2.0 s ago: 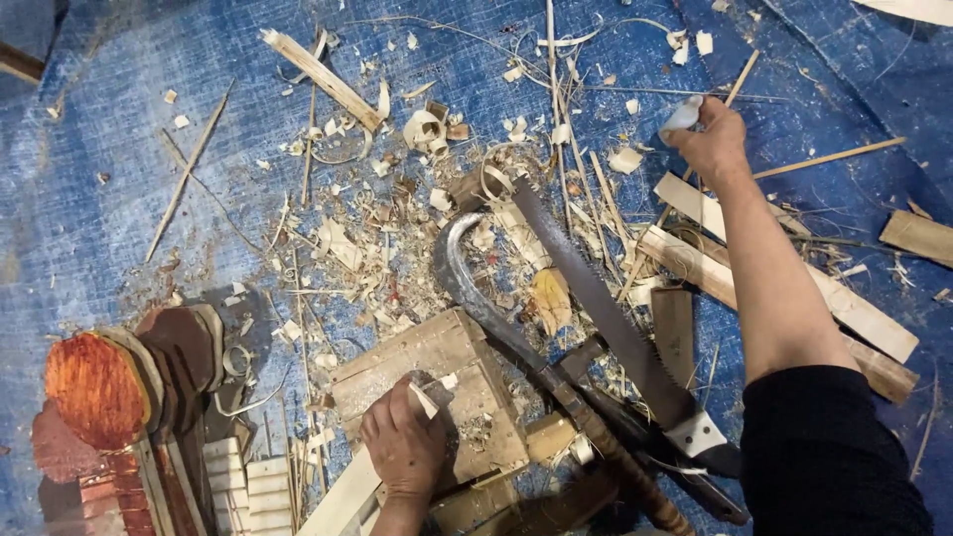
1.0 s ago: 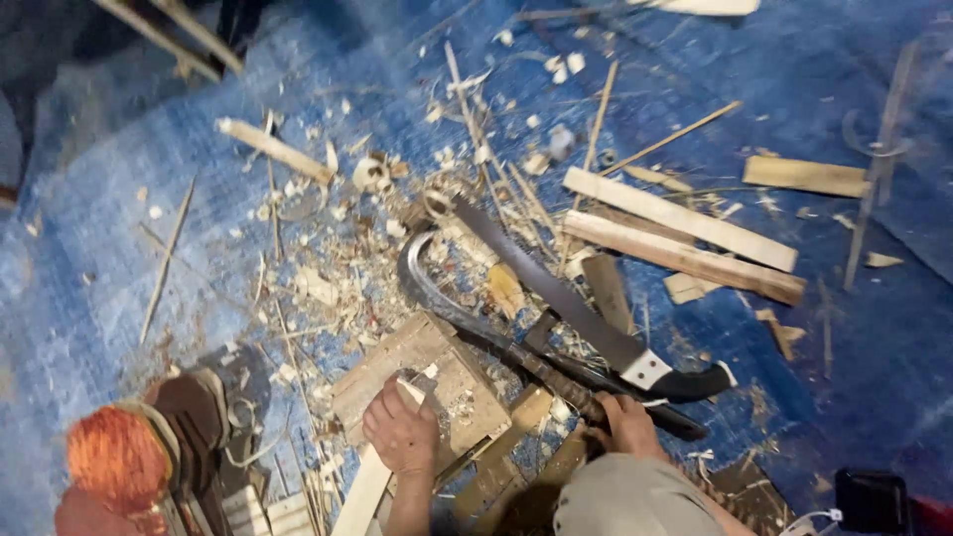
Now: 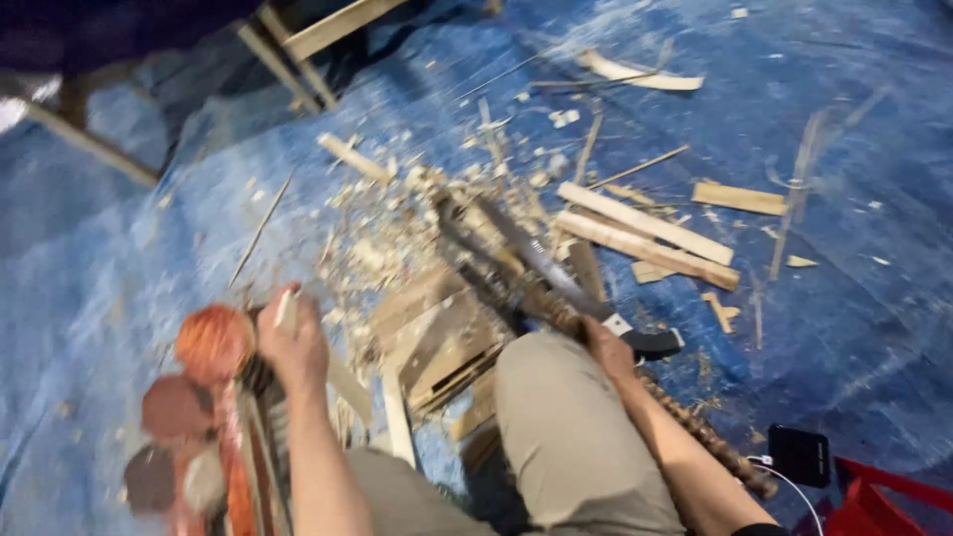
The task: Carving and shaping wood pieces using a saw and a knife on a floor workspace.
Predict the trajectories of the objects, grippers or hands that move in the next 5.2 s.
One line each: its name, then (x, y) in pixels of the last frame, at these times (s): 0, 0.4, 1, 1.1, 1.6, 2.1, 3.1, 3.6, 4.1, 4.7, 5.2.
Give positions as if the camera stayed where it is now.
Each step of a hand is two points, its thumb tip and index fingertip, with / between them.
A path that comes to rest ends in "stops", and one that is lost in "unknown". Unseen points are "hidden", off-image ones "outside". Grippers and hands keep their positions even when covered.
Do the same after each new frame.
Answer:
pale flat wood strip: (320, 357) (287, 336) (299, 330) (311, 342) (310, 342) (314, 338) (275, 320) (306, 294) (319, 301) (327, 300) (344, 295)
hooked knife with long wooden handle: (573, 325) (595, 317) (525, 373) (524, 381) (534, 330) (530, 315) stops
square wooden work block: (435, 331) (435, 331) (435, 331) (441, 344) (409, 357) (441, 332) (423, 336) stops
left hand: (309, 295)/(290, 283) (300, 310)/(289, 304) (290, 300)/(272, 298) (291, 292)/(272, 300) (280, 288)/(268, 299) (294, 288)/(283, 292) (286, 290)/(275, 293) (320, 282)/(310, 279) (332, 289)/(325, 287) (343, 291)/(334, 288) (361, 286)/(354, 278)
right hand: (581, 339)/(578, 315) (602, 362)/(606, 330) (527, 417)/(533, 375) (535, 436)/(540, 387) (536, 372)/(548, 350) (499, 365)/(510, 369) (436, 344)/(441, 357) unknown

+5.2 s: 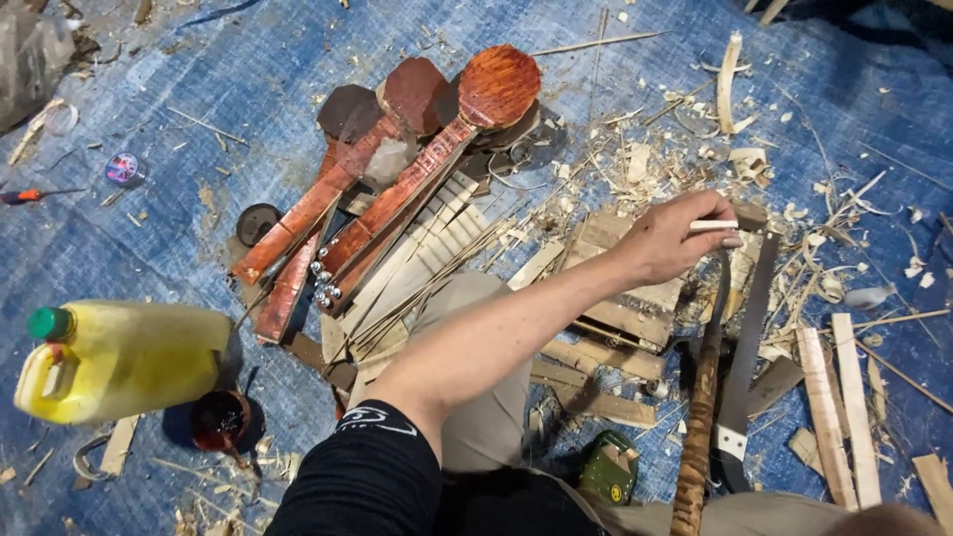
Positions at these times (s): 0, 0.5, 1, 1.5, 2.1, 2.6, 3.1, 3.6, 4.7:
pale flat wood strip: (709, 226) (672, 226) (653, 231) (646, 229) (642, 216) (633, 210) (641, 217) (626, 209) (618, 209)
hooked knife with long wooden handle: (706, 372) (710, 382) (699, 384) (621, 364) (598, 373) (605, 371) (606, 364) (603, 362) (581, 356)
left hand: (737, 238)/(735, 225) (695, 222)/(702, 204) (657, 213)/(657, 195) (644, 202)/(650, 188) (637, 186)/(638, 173) (629, 182)/(629, 170) (640, 187)/(637, 176) (625, 183)/(622, 172) (618, 173)/(616, 163)

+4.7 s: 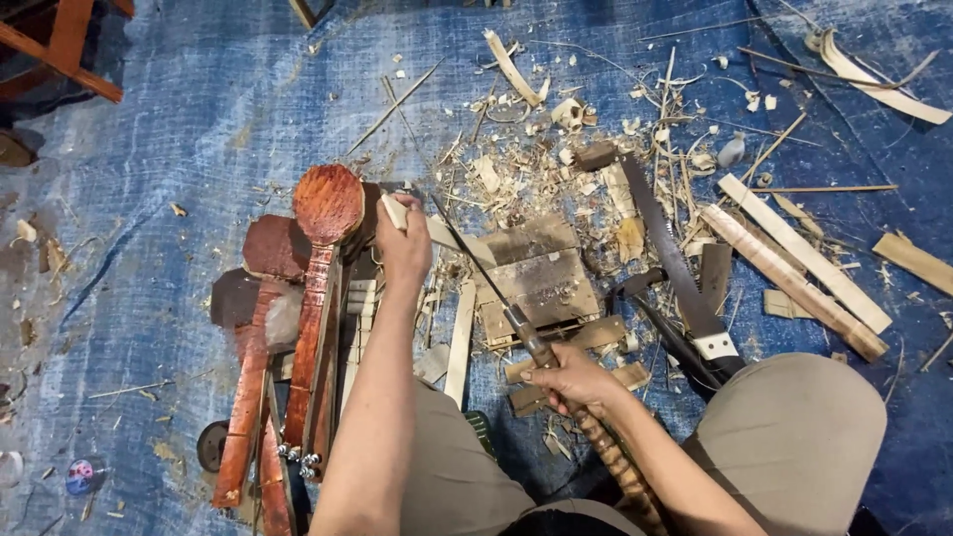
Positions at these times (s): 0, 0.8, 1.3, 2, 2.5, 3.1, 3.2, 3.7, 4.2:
left hand: (417, 209)/(413, 201) (394, 213)/(391, 206) (397, 210)/(396, 204) (403, 210)/(399, 206) (405, 212)/(401, 206) (400, 209)/(396, 201) (393, 207)/(391, 199) stops

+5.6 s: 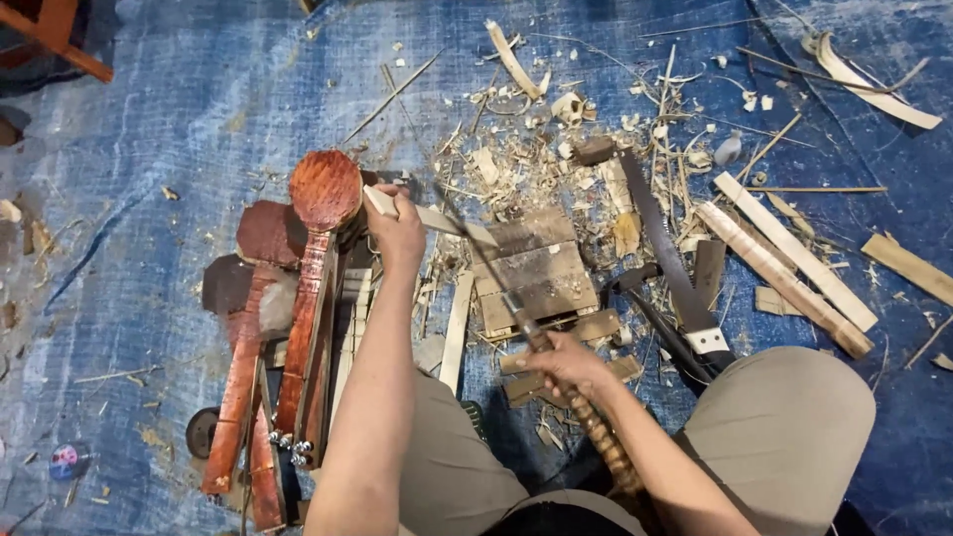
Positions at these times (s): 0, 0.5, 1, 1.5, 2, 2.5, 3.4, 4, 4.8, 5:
pale flat wood strip: (432, 219) (431, 221) (431, 217) (436, 217) (438, 220) (450, 222) (435, 207) (458, 217) (447, 228) (444, 227)
hooked knife with long wooden handle: (538, 339) (534, 342) (535, 338) (536, 336) (552, 343) (567, 344) (547, 350) (560, 346) (543, 349) (541, 345)
left hand: (399, 196)/(394, 191) (396, 197)/(393, 191) (396, 194)/(392, 188) (404, 193)/(400, 188) (417, 195)/(403, 172) (437, 199)/(420, 179) (418, 168)/(391, 165) (455, 158)/(418, 165) (415, 191)/(413, 183) (407, 192)/(406, 189)
right hand: (521, 367)/(527, 361) (518, 368)/(526, 362) (521, 363)/(528, 359) (524, 360)/(529, 355) (536, 354)/(542, 353) (553, 358)/(560, 356) (542, 386)/(551, 380) (549, 379)/(559, 375) (536, 379)/(543, 372) (536, 378)/(540, 370)

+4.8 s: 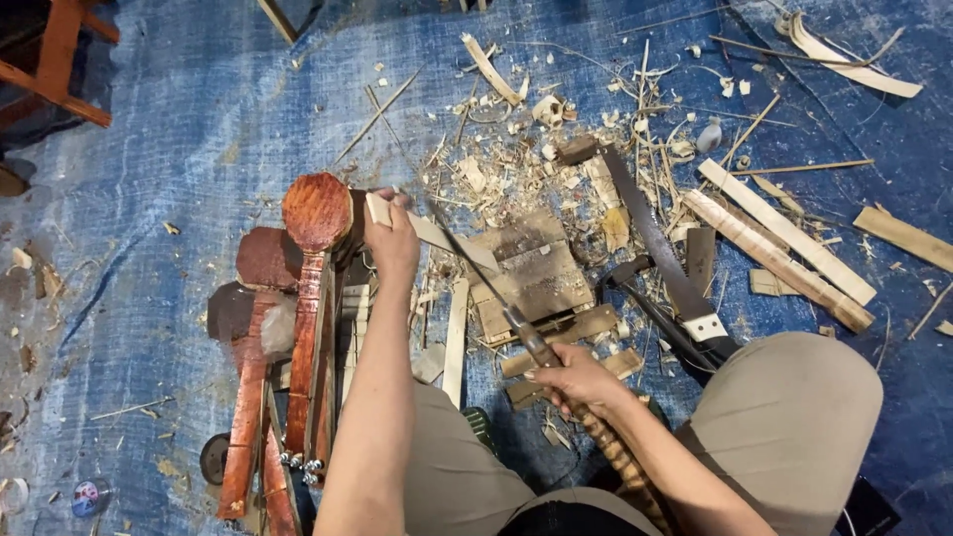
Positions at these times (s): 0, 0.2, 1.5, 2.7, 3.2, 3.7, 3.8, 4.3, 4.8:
hooked knife with long wooden handle: (538, 347) (536, 343) (536, 342) (543, 335) (547, 336) (556, 339) (555, 333) (555, 333) (547, 340)
left hand: (396, 199)/(394, 192) (388, 201)/(388, 198) (388, 196)/(383, 195) (390, 195)/(387, 194) (391, 193)/(386, 190) (393, 193)/(389, 192) (395, 194)/(392, 192) (401, 192)/(392, 187) (370, 187)/(380, 170)
right hand: (533, 377)/(540, 370) (532, 376)/(537, 368) (528, 370)/(532, 360) (530, 357)/(533, 350) (530, 356)/(535, 351) (536, 355)/(542, 350) (542, 354)/(545, 348) (545, 350)/(548, 346) (534, 360)/(537, 351)

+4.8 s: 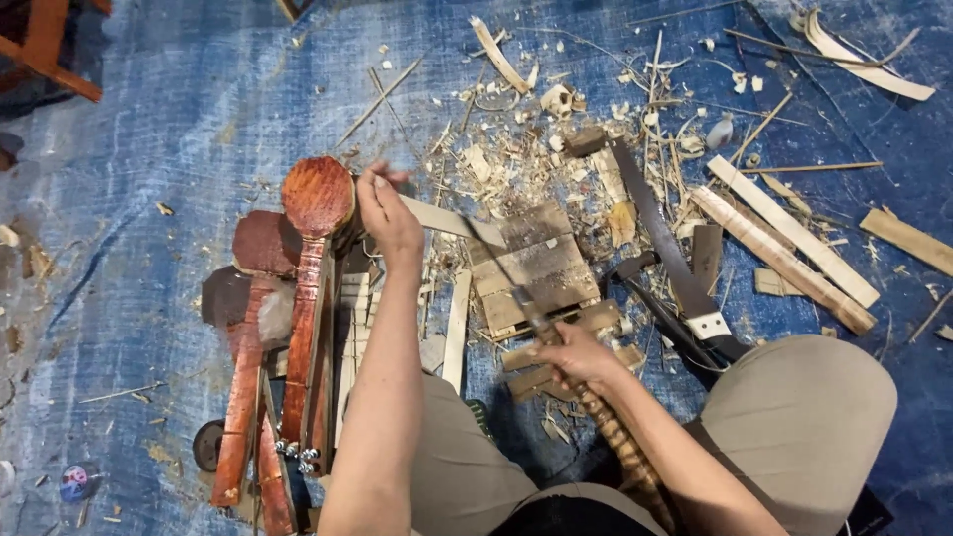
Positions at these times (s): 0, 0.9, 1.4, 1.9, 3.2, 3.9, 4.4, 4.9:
hooked knife with long wooden handle: (551, 337) (565, 338) (555, 337) (556, 339) (538, 345) (547, 340) (545, 336) (528, 341)
left hand: (379, 176)/(390, 159) (397, 166)/(392, 138) (396, 161)/(400, 143) (401, 162)/(423, 158) (402, 163)/(427, 167) (414, 154)/(418, 151) (397, 175)/(415, 161) (370, 172)/(376, 144)
right hand: (537, 357)/(540, 347) (549, 354)/(557, 350) (549, 364)/(554, 361) (545, 359)/(553, 356) (530, 381)/(537, 373) (535, 359)/(540, 350) (534, 352)/(539, 343) (510, 371)/(516, 349)

